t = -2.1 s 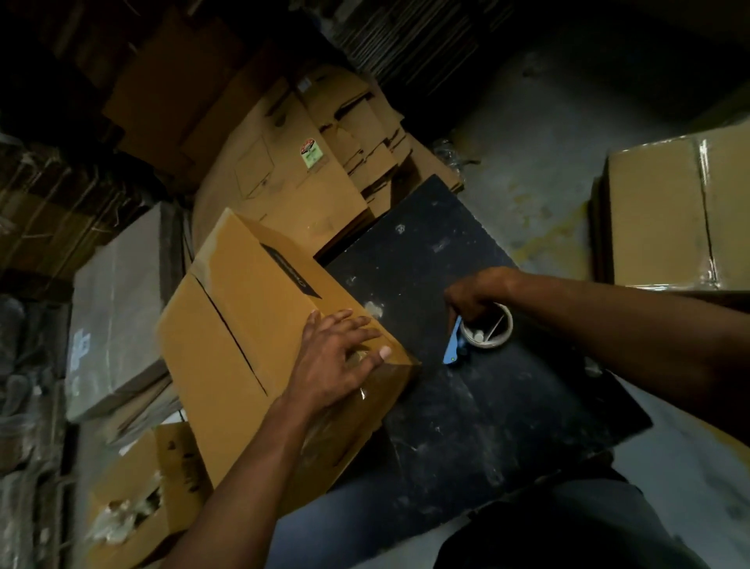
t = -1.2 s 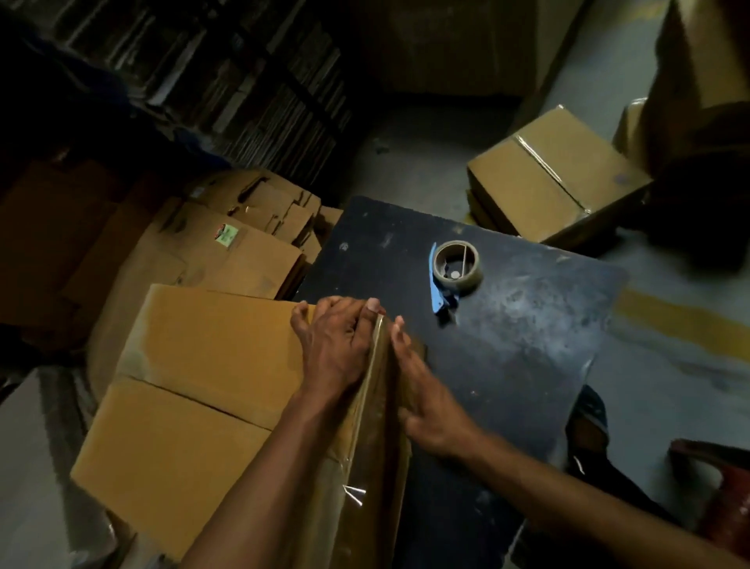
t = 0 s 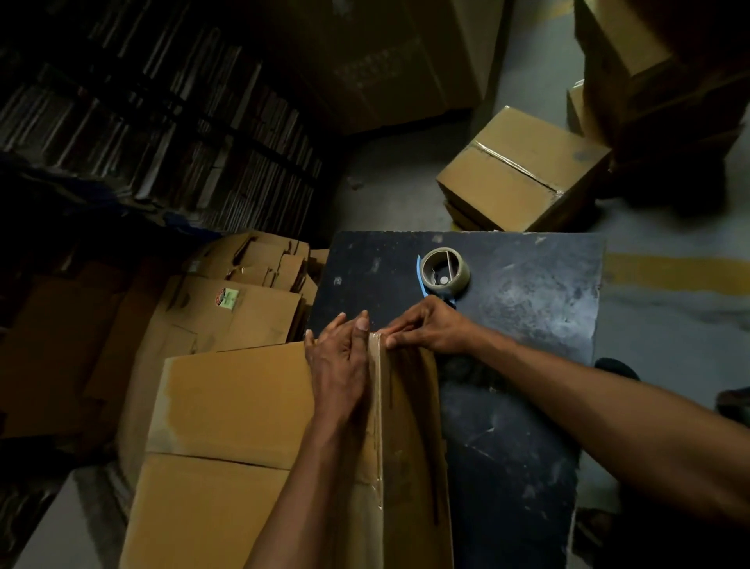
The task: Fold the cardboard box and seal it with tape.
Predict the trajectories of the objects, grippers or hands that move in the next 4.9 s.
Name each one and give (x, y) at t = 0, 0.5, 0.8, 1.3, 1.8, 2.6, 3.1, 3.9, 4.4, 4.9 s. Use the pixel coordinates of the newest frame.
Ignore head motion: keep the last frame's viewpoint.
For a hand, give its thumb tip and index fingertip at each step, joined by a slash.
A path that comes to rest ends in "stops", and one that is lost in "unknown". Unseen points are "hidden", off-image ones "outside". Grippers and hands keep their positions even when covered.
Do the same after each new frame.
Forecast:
orange-brown cardboard box: (287, 463) (293, 464) (289, 476) (279, 492) (277, 500) (261, 488) (255, 500) (253, 503) (250, 504) (248, 495)
left hand: (359, 322)/(366, 314) (359, 324)/(368, 312) (350, 335)/(348, 316) (358, 415)/(354, 388) (362, 430)/(359, 399) (339, 512)/(331, 479) outside outside/(355, 567) outside outside/(354, 561)
right hand: (389, 344)/(382, 334) (373, 349)/(366, 338) (394, 382)/(386, 320) (386, 390)/(365, 312) (399, 425)/(386, 314) (362, 450)/(316, 363) (368, 529)/(308, 426) outside/(326, 493) outside/(337, 507) outside/(338, 500)

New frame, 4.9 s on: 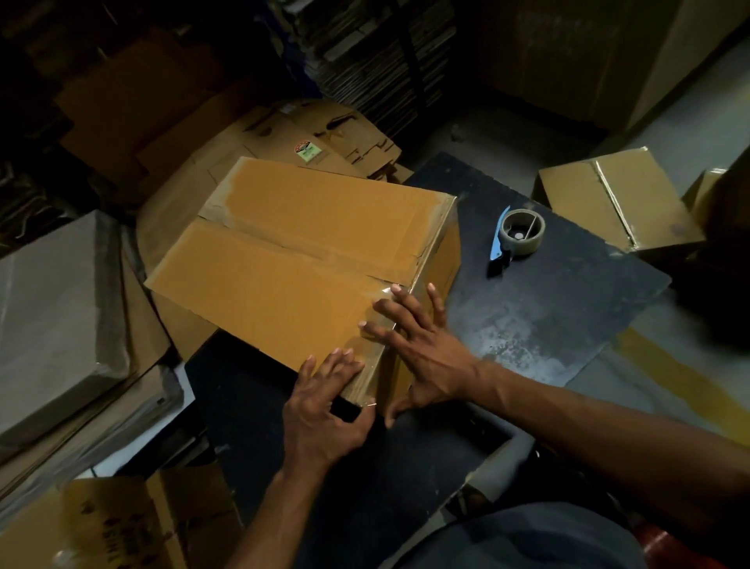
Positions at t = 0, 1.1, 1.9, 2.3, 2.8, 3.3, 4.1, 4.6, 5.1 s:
orange-brown cardboard box: (311, 270) (305, 279) (309, 273) (315, 293) (315, 304) (310, 324) (272, 324) (274, 327) (299, 276)
left hand: (370, 401)/(357, 359) (359, 406)/(336, 363) (383, 363)/(364, 340) (292, 385)/(283, 376) (268, 353)/(222, 354) (341, 281)/(284, 277) (258, 410)/(244, 336) (426, 277)/(362, 248) (375, 368)/(328, 298)
right hand: (384, 416)/(367, 318) (373, 395)/(370, 324) (409, 316)/(384, 284) (380, 350)/(360, 330) (377, 279)/(410, 267) (354, 230)/(351, 205) (337, 361)/(352, 343) (337, 219)/(321, 171) (383, 255)/(396, 188)

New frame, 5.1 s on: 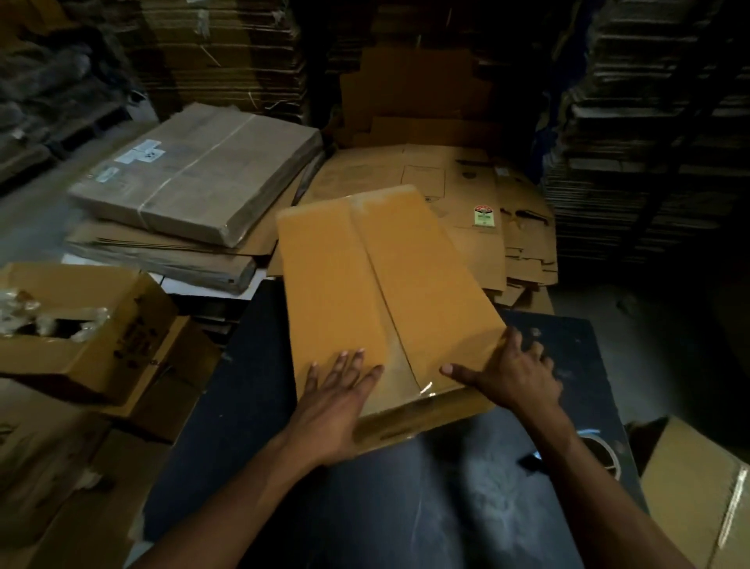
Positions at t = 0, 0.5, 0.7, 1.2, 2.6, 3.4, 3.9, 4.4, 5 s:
orange-brown cardboard box: (381, 311) (393, 305) stops
blue tape dispenser with tape roll: (589, 454) (577, 457) (578, 463) (502, 492) (363, 397) (346, 392) (340, 390) (346, 390) (500, 377)
left hand: (358, 438)/(380, 356) (408, 404)/(433, 360) (409, 400)/(437, 354) (429, 443)/(448, 485) (261, 390)/(266, 396) (281, 399)/(283, 407) (299, 404)/(302, 428) (343, 406)/(333, 377) (330, 398)/(334, 378)
right hand: (448, 369)/(512, 328) (586, 451)/(558, 415) (580, 449)/(556, 430) (496, 474)/(499, 459) (390, 396)/(352, 367) (379, 381)/(339, 365) (377, 389)/(338, 363) (383, 384)/(344, 369) (516, 373)/(482, 361)

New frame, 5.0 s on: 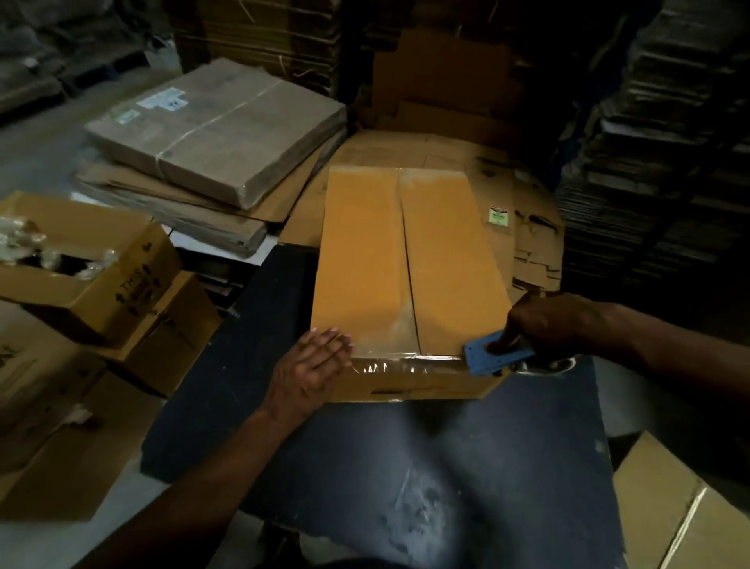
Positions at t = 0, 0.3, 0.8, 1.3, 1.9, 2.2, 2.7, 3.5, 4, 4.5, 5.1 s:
orange-brown cardboard box: (408, 282) (406, 285) (405, 285) (406, 288) (405, 290) (414, 291) (437, 283) (460, 289) (411, 287) (407, 278) (406, 280)
blue tape dispenser with tape roll: (513, 355) (507, 354) (533, 355) (552, 351) (629, 349) (593, 370) (569, 386) (552, 419) (564, 416) stops
left hand: (343, 358)/(348, 341) (431, 379)/(429, 349) (419, 369)/(437, 352) (455, 373)/(448, 350) (475, 372)/(492, 348) (511, 381)/(495, 351) (538, 384)/(534, 332) (577, 363)/(540, 357) (537, 326)/(516, 334) (540, 328)/(511, 334) (543, 330)/(509, 332)
right hand: (524, 358)/(491, 344) (528, 358)/(488, 340) (568, 363)/(514, 340) (579, 357)/(532, 338) (658, 362)/(615, 335) (619, 381)/(581, 357) (565, 393)/(554, 370) (558, 407)/(547, 395) (501, 397)/(538, 359) (449, 397)/(508, 377) (521, 380)/(537, 374)

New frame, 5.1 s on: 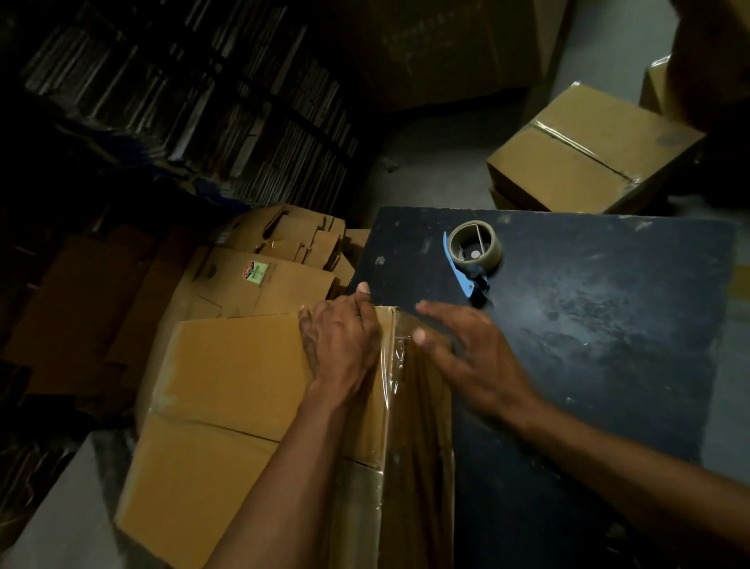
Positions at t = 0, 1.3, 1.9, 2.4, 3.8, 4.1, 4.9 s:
orange-brown cardboard box: (287, 440) (292, 449) (271, 479) (251, 476) (248, 490) (246, 486) (239, 490)
left hand: (360, 284)/(366, 315) (358, 285)/(367, 310) (333, 391)/(326, 369) (312, 552)/(311, 515) outside outside/(325, 567) outside
right hand: (420, 334)/(416, 301) (383, 367)/(375, 290) (385, 404)/(351, 344) (363, 451)/(326, 390) outside/(325, 527) outside/(333, 515) outside/(328, 548)

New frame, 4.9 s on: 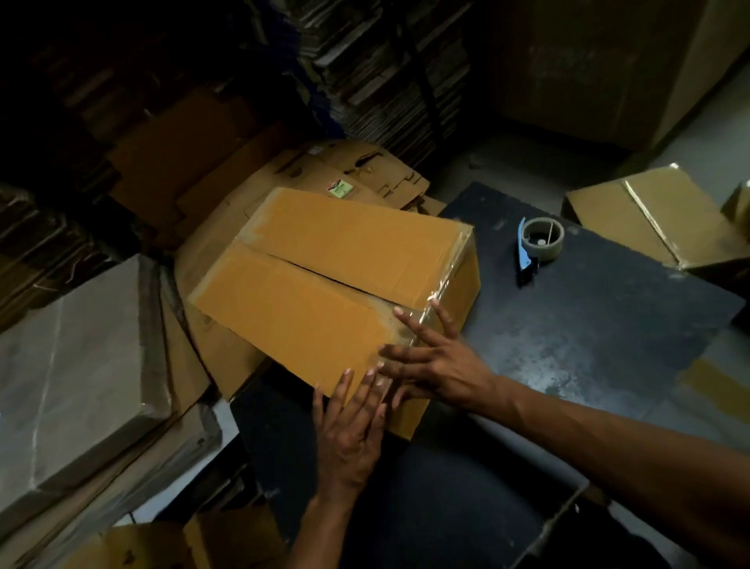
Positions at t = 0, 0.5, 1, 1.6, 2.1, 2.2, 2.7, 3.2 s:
orange-brown cardboard box: (340, 293) (331, 307) (326, 323) (336, 315) (476, 105) (556, 55) outside (699, 161)
left hand: (379, 409)/(379, 377) (376, 401)/(372, 369) (415, 405)/(389, 373) (262, 344)/(243, 360) (368, 111)/(363, 134) (441, 51)/(417, 87) (676, 30)/(636, 46) (652, 170)/(616, 189)
right hand: (394, 384)/(378, 356) (390, 377)/(372, 363) (439, 342)/(414, 327) (384, 244)/(395, 249) (612, 28)/(615, 22) outside outside outside

